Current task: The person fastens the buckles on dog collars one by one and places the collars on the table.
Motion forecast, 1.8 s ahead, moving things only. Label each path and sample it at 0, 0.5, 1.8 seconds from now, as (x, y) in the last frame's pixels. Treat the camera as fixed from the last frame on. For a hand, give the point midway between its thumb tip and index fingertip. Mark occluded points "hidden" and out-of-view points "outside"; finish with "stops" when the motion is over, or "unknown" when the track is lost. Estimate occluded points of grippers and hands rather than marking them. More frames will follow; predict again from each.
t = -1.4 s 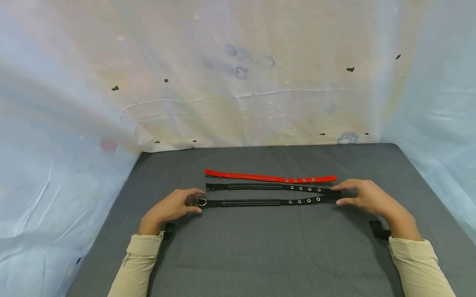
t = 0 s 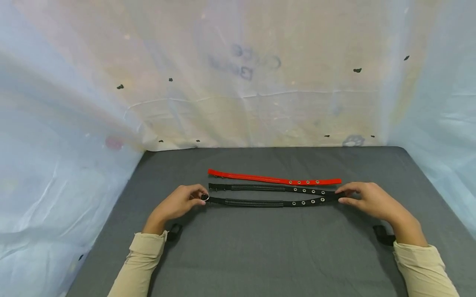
left hand: (204, 201) (205, 198) (210, 185)
right hand: (336, 199) (334, 197) (317, 190)

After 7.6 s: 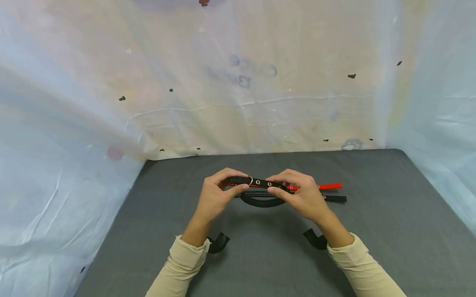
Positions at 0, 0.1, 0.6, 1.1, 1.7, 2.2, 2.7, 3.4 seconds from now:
black dog collar with silver buckle: hidden (263, 205) (264, 205) (262, 210) (261, 215) (258, 210) stops

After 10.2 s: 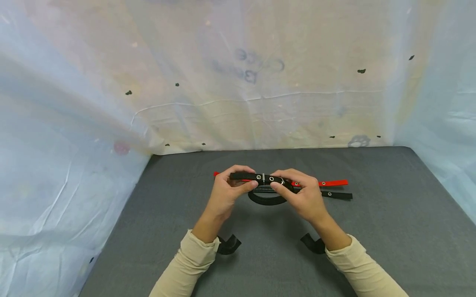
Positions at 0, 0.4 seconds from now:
black dog collar with silver buckle: (268, 201) (261, 209)

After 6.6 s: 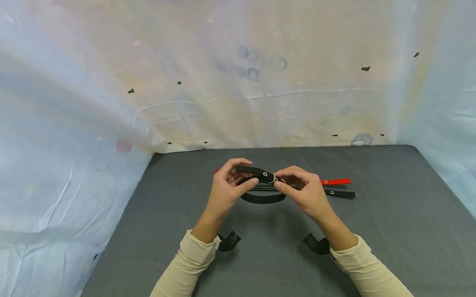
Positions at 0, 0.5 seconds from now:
left hand: (252, 173) (259, 181)

